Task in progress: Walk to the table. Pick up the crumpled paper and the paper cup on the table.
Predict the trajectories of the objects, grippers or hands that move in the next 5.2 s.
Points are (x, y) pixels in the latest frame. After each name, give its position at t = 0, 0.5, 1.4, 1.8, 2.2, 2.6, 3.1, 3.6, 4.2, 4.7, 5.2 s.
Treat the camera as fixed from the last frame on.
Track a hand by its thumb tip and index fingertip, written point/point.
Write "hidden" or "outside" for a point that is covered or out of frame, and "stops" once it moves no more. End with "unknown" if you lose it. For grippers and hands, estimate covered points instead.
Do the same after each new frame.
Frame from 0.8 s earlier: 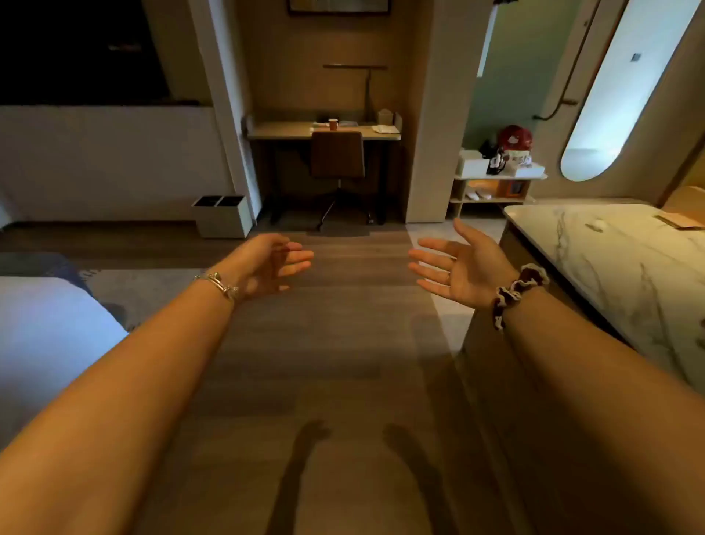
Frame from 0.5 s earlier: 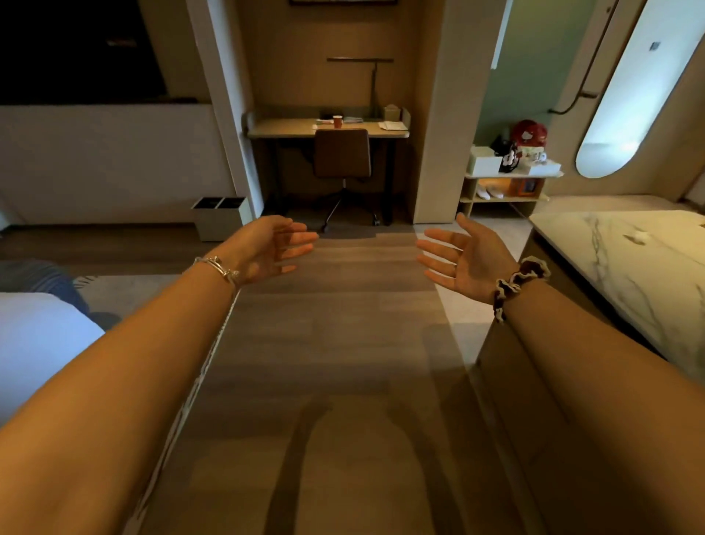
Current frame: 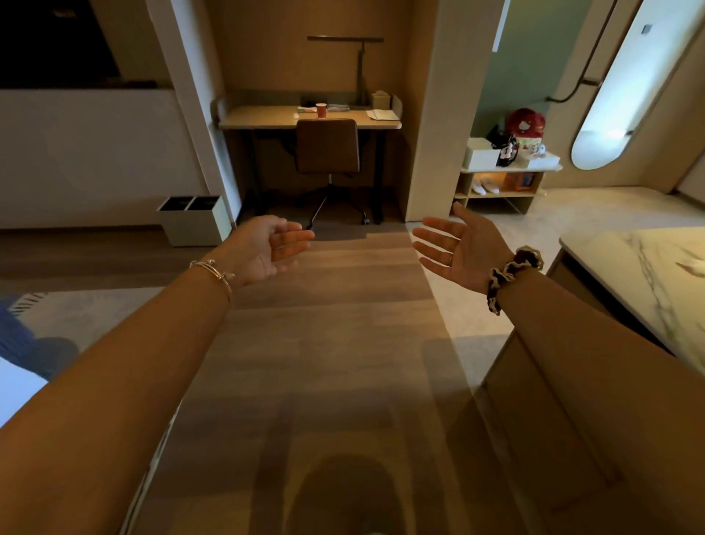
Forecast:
crumpled white paper: (296, 116) (296, 116) (296, 116) (296, 116) (296, 116) (296, 116) (296, 116) (297, 117) (297, 109) (294, 108) (293, 96)
red paper cup: (322, 110) (322, 110) (322, 110) (322, 110) (322, 110) (322, 110) (322, 110) (322, 110) (321, 109) (320, 111) (321, 91)
left hand: (286, 225)/(303, 228) (290, 209)/(300, 209) (301, 137)/(306, 139) (302, 114)/(307, 115) (304, 97)/(307, 99) (306, 92)/(308, 92) (295, 97)/(295, 95) (297, 117)/(298, 116) (298, 110)/(299, 107) (296, 109)/(296, 107) (294, 97)/(294, 94)
right hand: (449, 205)/(421, 221) (380, 192)/(368, 202) (350, 131)/(345, 134) (343, 111)/(338, 114) (340, 97)/(336, 99) (337, 90)/(333, 91) (319, 94)/(317, 95) (322, 107)/(320, 106) (318, 111)/(322, 104) (316, 112)/(321, 106) (316, 94)/(321, 85)

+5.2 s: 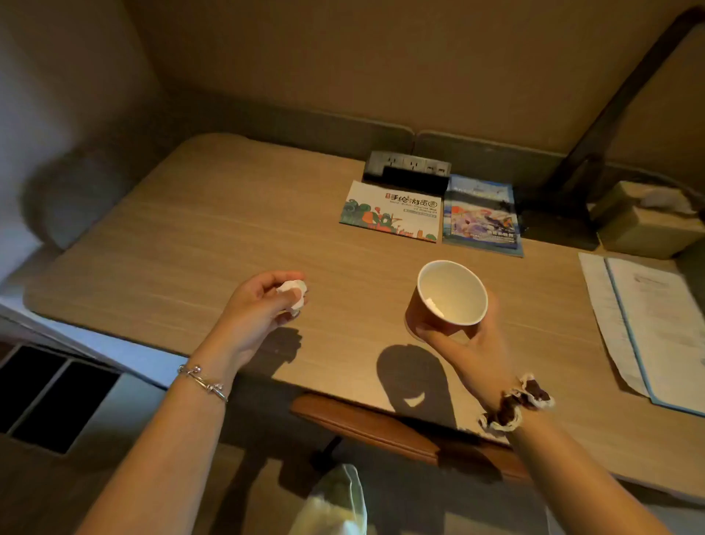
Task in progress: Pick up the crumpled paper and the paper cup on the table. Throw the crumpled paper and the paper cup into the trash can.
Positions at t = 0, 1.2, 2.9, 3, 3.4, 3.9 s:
crumpled white paper: (293, 295) outside hidden outside (16, 428) (12, 429)
red paper cup: (447, 300) outside (24, 374) (39, 379) (63, 379) (70, 386)
left hand: (300, 291)/(306, 275) outside unknown
right hand: (415, 330)/(460, 281) outside (11, 396)/(7, 368) (27, 399)/(22, 370) (52, 399)/(48, 371) (62, 406)/(58, 374)

